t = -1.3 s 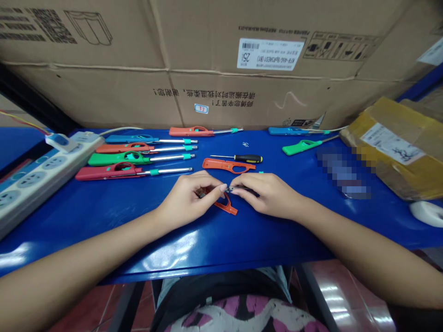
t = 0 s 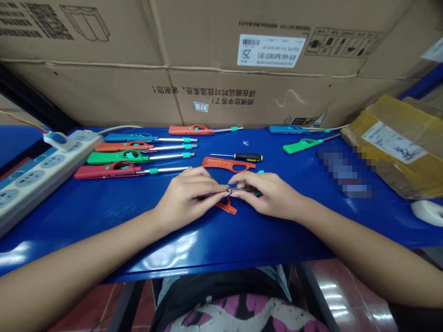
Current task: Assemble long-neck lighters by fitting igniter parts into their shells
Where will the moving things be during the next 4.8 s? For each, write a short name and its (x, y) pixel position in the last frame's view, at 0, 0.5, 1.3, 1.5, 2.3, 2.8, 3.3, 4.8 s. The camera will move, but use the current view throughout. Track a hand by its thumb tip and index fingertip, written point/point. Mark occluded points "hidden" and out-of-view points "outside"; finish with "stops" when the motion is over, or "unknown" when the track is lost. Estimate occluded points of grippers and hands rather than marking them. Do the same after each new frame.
orange lighter shell half: (220, 203) (219, 201) (219, 200) (219, 198) (214, 186) (211, 183) (209, 182) (211, 186)
lighter neck with igniter wires: (246, 189) (246, 189) (245, 190) (246, 189) (253, 177) (253, 182) stops
clear lighter gas tank: hidden hidden hidden hidden (206, 190) (198, 187) stops
left hand: (225, 194)/(232, 191) (228, 195)/(234, 190) (229, 197)/(236, 192) (228, 199)/(234, 193) (219, 193)/(223, 189) (211, 188)/(217, 187) (215, 188)/(219, 189) (206, 196)/(203, 187)
right hand: (234, 195)/(231, 187) (234, 196)/(234, 187) (235, 197)/(237, 197) (236, 195)/(239, 195) (248, 181)/(251, 183) (246, 187)/(252, 188) stops

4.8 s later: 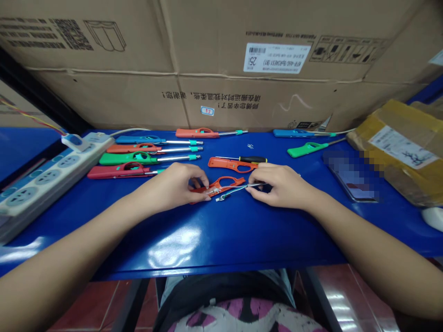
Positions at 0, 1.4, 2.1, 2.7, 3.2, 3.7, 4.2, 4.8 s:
clear lighter gas tank: (204, 191) (200, 190) (199, 189) (202, 191) (201, 188) (206, 181) (206, 182) (204, 185)
left hand: (211, 197)/(208, 189) (213, 193)/(209, 191) (211, 195)/(208, 195) (209, 194)/(212, 193) (215, 193)/(209, 189) (219, 177)/(218, 187) (219, 178)/(221, 182) (219, 188)/(219, 185)

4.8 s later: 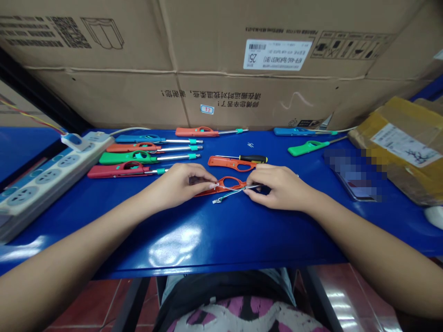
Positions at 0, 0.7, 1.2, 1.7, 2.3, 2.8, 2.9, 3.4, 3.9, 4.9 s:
clear lighter gas tank: (204, 184) (204, 185) (206, 185) (205, 190) (209, 192) stops
left hand: (219, 187)/(219, 184) (220, 189)/(216, 186) (212, 179)/(212, 176) (216, 188)/(215, 184) (226, 201)/(228, 190) (223, 199)/(225, 194) (222, 198)/(225, 194) (219, 200)/(228, 192) (224, 200)/(228, 192) (223, 200)/(231, 190)

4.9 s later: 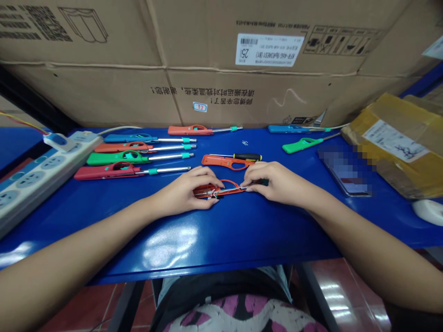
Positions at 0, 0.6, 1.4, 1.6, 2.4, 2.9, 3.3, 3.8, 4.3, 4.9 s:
orange lighter shell half: (211, 191) (213, 190) (220, 187) (221, 187) (222, 187) (223, 187) (223, 187) (224, 191) stops
lighter neck with igniter wires: (253, 185) (255, 184) (257, 185) (257, 184) (255, 183) (261, 177) (257, 180) (261, 188) stops
left hand: (217, 200)/(224, 189) (224, 203)/(231, 183) (241, 188)/(242, 188) (241, 188)/(244, 188) (241, 188)/(247, 188) (243, 189)/(248, 184) (242, 188)/(248, 181) (218, 211)/(218, 203) (223, 214)/(226, 211) (229, 205)/(232, 192)
right hand: (247, 188)/(244, 191) (248, 189)/(246, 189) (252, 187)/(247, 191) (250, 185)/(247, 191) (248, 184)/(247, 190) (253, 180)/(249, 183) (245, 184)/(248, 187) (254, 190)/(257, 194) (254, 192)/(257, 198) (255, 193)/(258, 198)

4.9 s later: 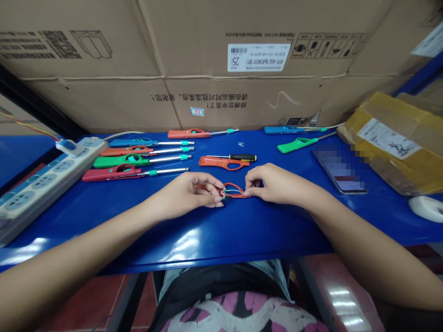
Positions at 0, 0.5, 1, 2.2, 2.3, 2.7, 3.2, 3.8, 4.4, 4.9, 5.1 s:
left hand: (222, 202)/(225, 190) (225, 184)/(225, 177) (219, 187)/(225, 185) (222, 186)/(220, 185) (222, 188)/(221, 186) (225, 187)/(224, 184) (225, 187)/(223, 185) (219, 187)/(224, 185) (218, 183)/(223, 182) (221, 187)/(224, 183) (222, 187)/(224, 186)

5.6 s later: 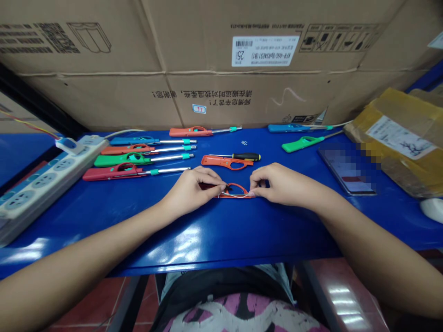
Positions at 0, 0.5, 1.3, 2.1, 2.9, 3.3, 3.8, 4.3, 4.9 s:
left hand: (227, 188)/(229, 187) (225, 188)/(222, 189) (221, 188)/(219, 189) (223, 187)/(222, 181) (205, 197)/(210, 196) (206, 198)/(207, 194) (201, 194)/(204, 196) (201, 196)/(202, 195) (206, 202)/(215, 197)

